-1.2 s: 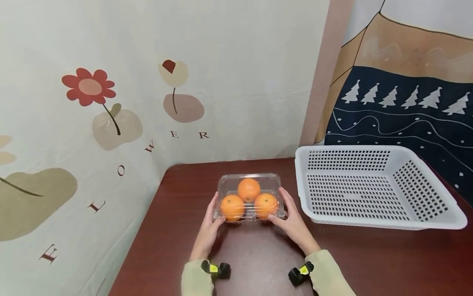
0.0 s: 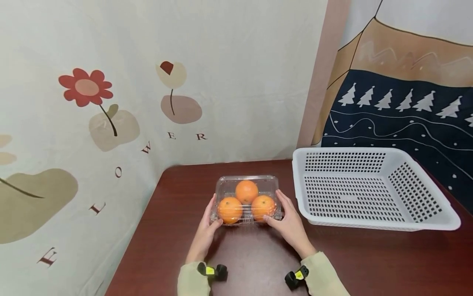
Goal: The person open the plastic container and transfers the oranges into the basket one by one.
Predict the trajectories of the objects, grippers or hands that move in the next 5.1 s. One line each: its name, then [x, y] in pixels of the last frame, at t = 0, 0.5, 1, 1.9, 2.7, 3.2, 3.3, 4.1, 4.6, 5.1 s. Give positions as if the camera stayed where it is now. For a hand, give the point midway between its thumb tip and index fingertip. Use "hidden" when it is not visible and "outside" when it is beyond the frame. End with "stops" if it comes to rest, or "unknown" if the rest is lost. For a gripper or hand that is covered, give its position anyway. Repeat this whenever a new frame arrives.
clear plastic clamshell container: [247, 201] [247, 200] [246, 201] [247, 201] [246, 204] [246, 207] [246, 207] [246, 213] stops

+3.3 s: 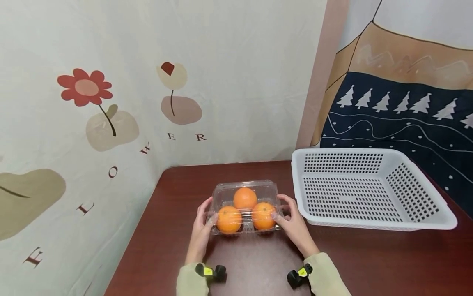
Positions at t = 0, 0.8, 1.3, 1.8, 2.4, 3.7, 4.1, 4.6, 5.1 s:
clear plastic clamshell container: [245, 208] [246, 214] stops

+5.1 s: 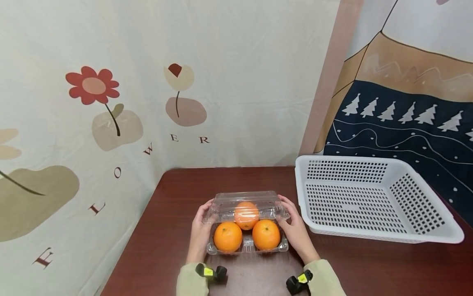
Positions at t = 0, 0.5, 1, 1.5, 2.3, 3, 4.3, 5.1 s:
clear plastic clamshell container: [247, 222] [247, 222] [247, 222] [247, 218] [247, 215] [247, 214] stops

